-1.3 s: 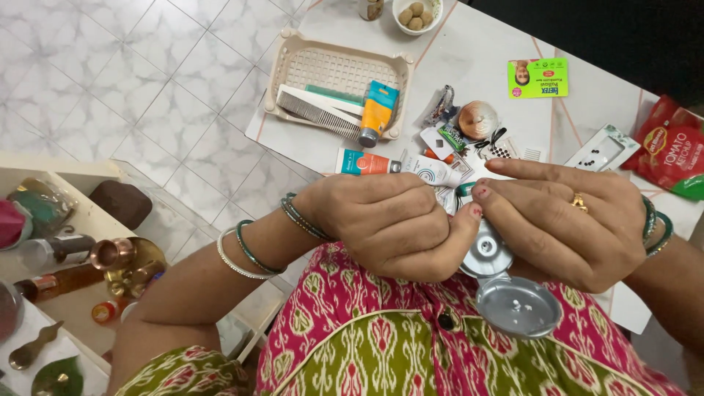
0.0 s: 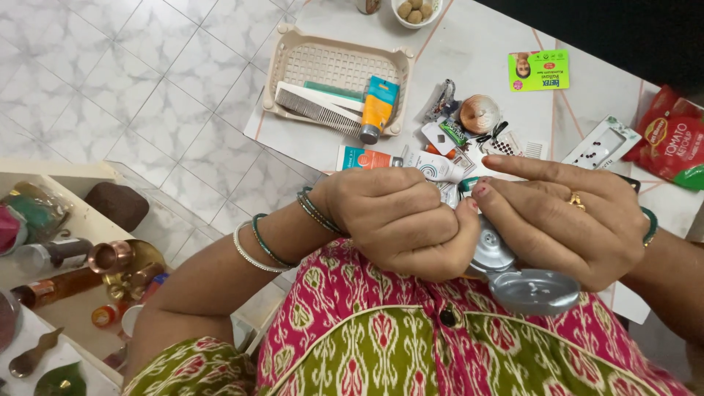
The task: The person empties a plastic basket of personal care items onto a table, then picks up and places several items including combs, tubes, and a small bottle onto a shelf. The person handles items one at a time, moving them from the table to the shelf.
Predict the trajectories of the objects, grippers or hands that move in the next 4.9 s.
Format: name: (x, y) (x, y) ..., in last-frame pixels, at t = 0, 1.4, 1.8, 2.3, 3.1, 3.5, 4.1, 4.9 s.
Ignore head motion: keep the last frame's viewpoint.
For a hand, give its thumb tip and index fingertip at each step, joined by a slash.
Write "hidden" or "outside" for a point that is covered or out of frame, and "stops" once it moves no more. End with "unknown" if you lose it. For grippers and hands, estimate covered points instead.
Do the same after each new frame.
orange and blue bottle with silver flip cap: (491, 244) (430, 193) (431, 203) (444, 180) (545, 139) stops
teal and yellow tube: (377, 108) (377, 108) (377, 108) (377, 108) (377, 108) (381, 93) (323, 174) (321, 201)
left hand: (454, 215)/(466, 219) (385, 200)/(394, 179) (394, 209)/(409, 171) (451, 173)/(450, 119) (365, 184)/(357, 167) (351, 196)/(344, 184) (328, 156)/(337, 145) (299, 189)/(322, 176)
right hand: (487, 218)/(481, 192) (460, 165)/(422, 165) (444, 183)/(414, 179) (482, 173)/(475, 144) (417, 128)/(410, 103) (382, 137)/(368, 124) (413, 162)/(414, 136) (377, 177)/(380, 153)

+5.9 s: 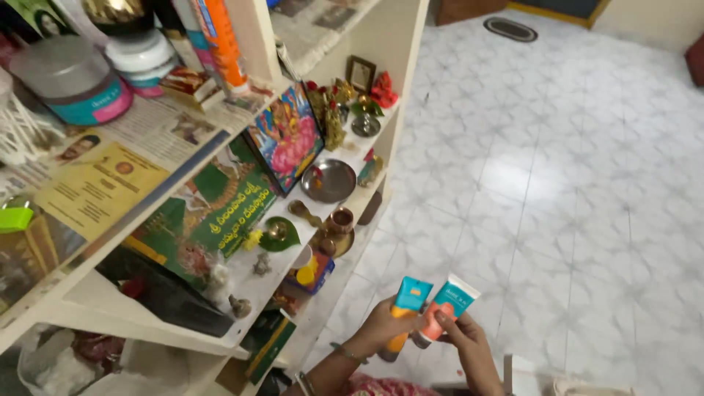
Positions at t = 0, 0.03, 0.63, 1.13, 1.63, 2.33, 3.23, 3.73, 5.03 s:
teal and yellow tube: (405, 314) (404, 313) (398, 269) (342, 246) (328, 231) (322, 228) (312, 243) (315, 240) (363, 64)
teal and coral tube: (444, 310) (440, 307) (415, 256) (393, 138) (407, 0) outside (260, 6) outside outside
left hand: (423, 320)/(422, 306) (422, 320)/(420, 305) (421, 270)/(414, 255) (349, 237)/(341, 228) (325, 223)/(333, 218) (314, 222)/(322, 222) (305, 235)/(314, 231) (308, 229)/(316, 226) (351, 99)/(331, 74)
right hand: (441, 320)/(433, 313) (438, 314)/(430, 306) (415, 255)/(412, 251) (397, 136)/(397, 131) (409, 8)/(406, 2) outside outside (277, 26)/outside (363, 93)/(353, 80)

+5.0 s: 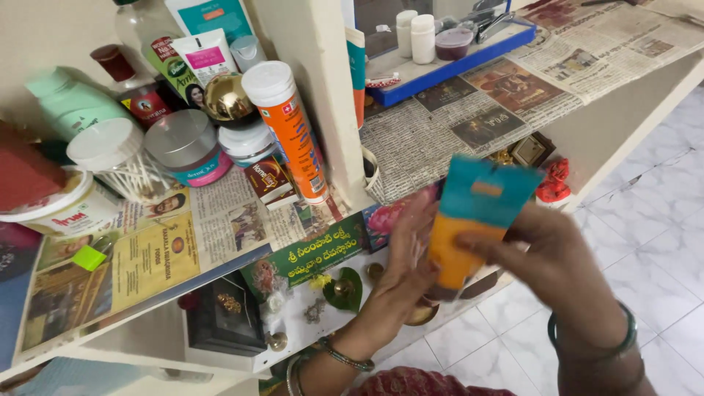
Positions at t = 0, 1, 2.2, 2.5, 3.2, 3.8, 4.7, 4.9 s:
teal and yellow tube: (473, 223) (367, 88) (389, 93) (392, 96) (392, 96) (372, 93) stops
teal and coral tube: (356, 79) (356, 79) (356, 79) (356, 79) (360, 61) (341, 38) stops
left hand: (433, 261)/(433, 206) (400, 287)/(412, 271) (419, 290)/(425, 271) (395, 293)/(406, 276) (371, 295)/(381, 277) (382, 298)/(392, 283) (384, 306)/(392, 291) (393, 308)/(401, 293)
right hand: (461, 251)/(458, 226) (371, 153)/(382, 117) (397, 170)/(396, 125) (445, 53)/(440, 18) (374, 38)/(357, 15) (391, 137)/(389, 108) outside outside

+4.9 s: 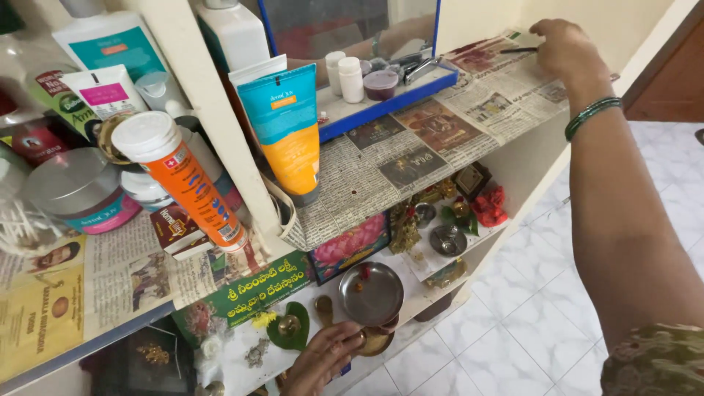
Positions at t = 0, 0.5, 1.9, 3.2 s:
black hex key: (521, 49) (518, 57) (379, 160) hidden
left hand: (335, 344)/(345, 326) (329, 347)/(336, 329) (355, 336)/(368, 320) outside
right hand: (546, 46)/(536, 29) (532, 62)/(534, 56) (546, 174)/(565, 153) (179, 372)/(175, 378)

